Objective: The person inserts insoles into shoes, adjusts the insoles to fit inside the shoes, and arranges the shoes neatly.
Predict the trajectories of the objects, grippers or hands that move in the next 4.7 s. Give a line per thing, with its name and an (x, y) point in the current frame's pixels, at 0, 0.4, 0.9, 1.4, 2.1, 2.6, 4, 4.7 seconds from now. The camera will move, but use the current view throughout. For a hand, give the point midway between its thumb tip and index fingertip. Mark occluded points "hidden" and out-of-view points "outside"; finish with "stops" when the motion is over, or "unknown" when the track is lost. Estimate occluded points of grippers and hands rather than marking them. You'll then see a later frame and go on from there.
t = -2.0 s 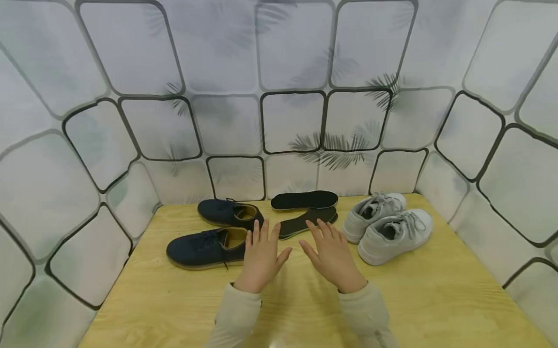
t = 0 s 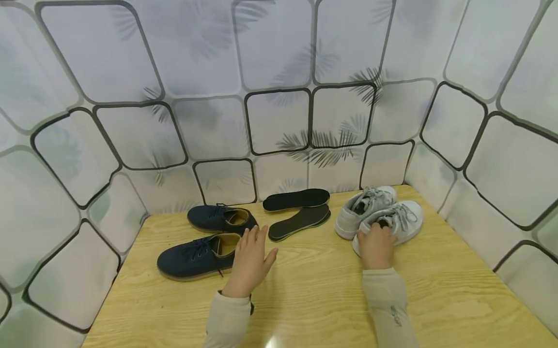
white sneaker: (391, 226) (391, 230) (390, 235) (385, 245) (384, 246) (377, 259) (350, 283) (321, 290)
right hand: (365, 230) (366, 235) (368, 244) (392, 236) (397, 246) (392, 255) (360, 274) (332, 281)

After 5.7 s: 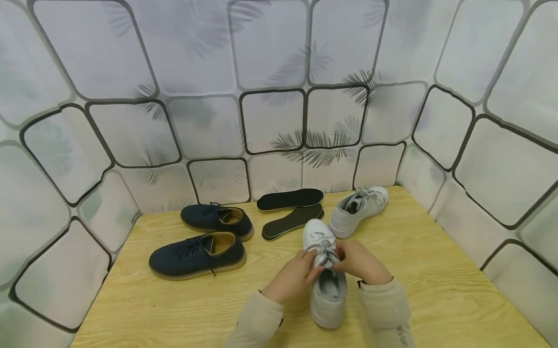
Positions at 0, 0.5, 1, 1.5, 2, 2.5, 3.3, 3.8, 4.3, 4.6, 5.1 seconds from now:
white sneaker: (325, 273) (329, 268) stops
black insole: (290, 199) (290, 199) (290, 199) (293, 197) (295, 197) (295, 199) (297, 215) (297, 209) stops
left hand: (320, 258) (323, 254) (288, 221) (278, 202) (278, 204) (279, 211) (279, 227) (273, 201) (269, 201) (266, 198) (272, 195)

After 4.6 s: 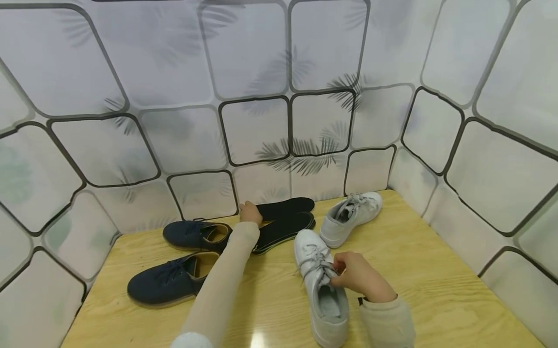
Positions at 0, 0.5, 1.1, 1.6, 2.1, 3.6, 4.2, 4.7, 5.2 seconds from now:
black insole with white underside: (283, 208) (285, 207) (269, 193) (240, 214) (264, 226) (339, 222) (355, 285) (389, 327) (356, 312)
left hand: (254, 209) (259, 207) (260, 229) (277, 240) (295, 250) (311, 257) (326, 276) stops
right hand: (335, 277) (334, 276) (335, 279) (333, 249) (305, 248) (340, 233) (349, 274) (380, 316) (352, 304)

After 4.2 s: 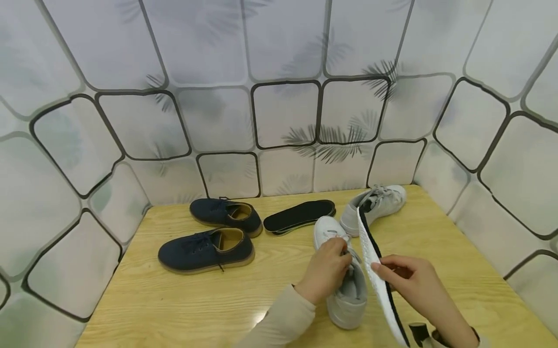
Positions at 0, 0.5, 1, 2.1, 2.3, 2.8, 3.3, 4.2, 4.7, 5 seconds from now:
black insole with white underside: (379, 273) (413, 315) (379, 298) (372, 293) (372, 299) (355, 291) (358, 295) (357, 300) (353, 299) (346, 295)
right hand: (374, 262) (404, 304) (375, 290) (355, 285) (359, 286) (348, 276) (344, 274) (349, 288) (343, 283) (336, 299)

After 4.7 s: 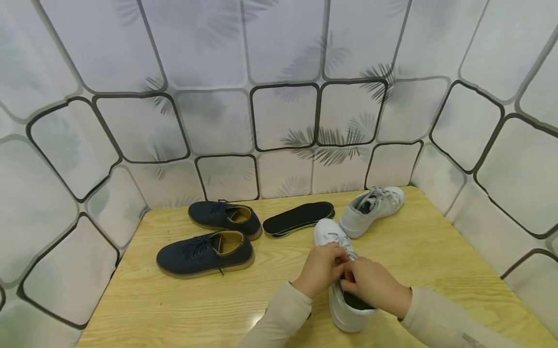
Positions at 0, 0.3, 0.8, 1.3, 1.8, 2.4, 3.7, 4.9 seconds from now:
black insole with white underside: (355, 301) (348, 296) (345, 280) (347, 280) (349, 279) (347, 279) (348, 286) (355, 286)
left hand: (347, 263) (348, 263) (347, 262) (348, 263) (348, 263) (348, 262) (338, 256) (341, 270)
right hand: (345, 284) (338, 301) (349, 295) (344, 286) (348, 298) (345, 295) (351, 286) (365, 265)

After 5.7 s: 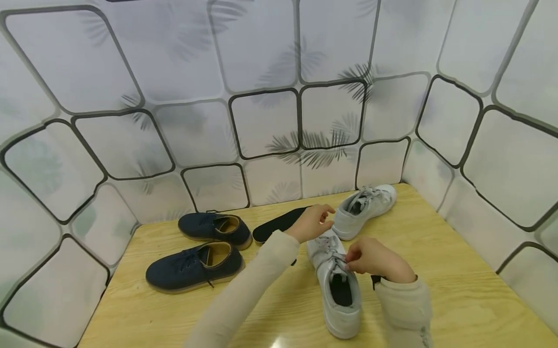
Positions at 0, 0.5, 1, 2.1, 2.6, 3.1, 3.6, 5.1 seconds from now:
white sneaker: (364, 210) (365, 209) (366, 209) (358, 198) (327, 194) (297, 211) (282, 248) (299, 275)
left hand: (335, 219) (349, 216) (348, 215) (334, 209) (309, 208) (280, 234) (264, 282) (305, 312)

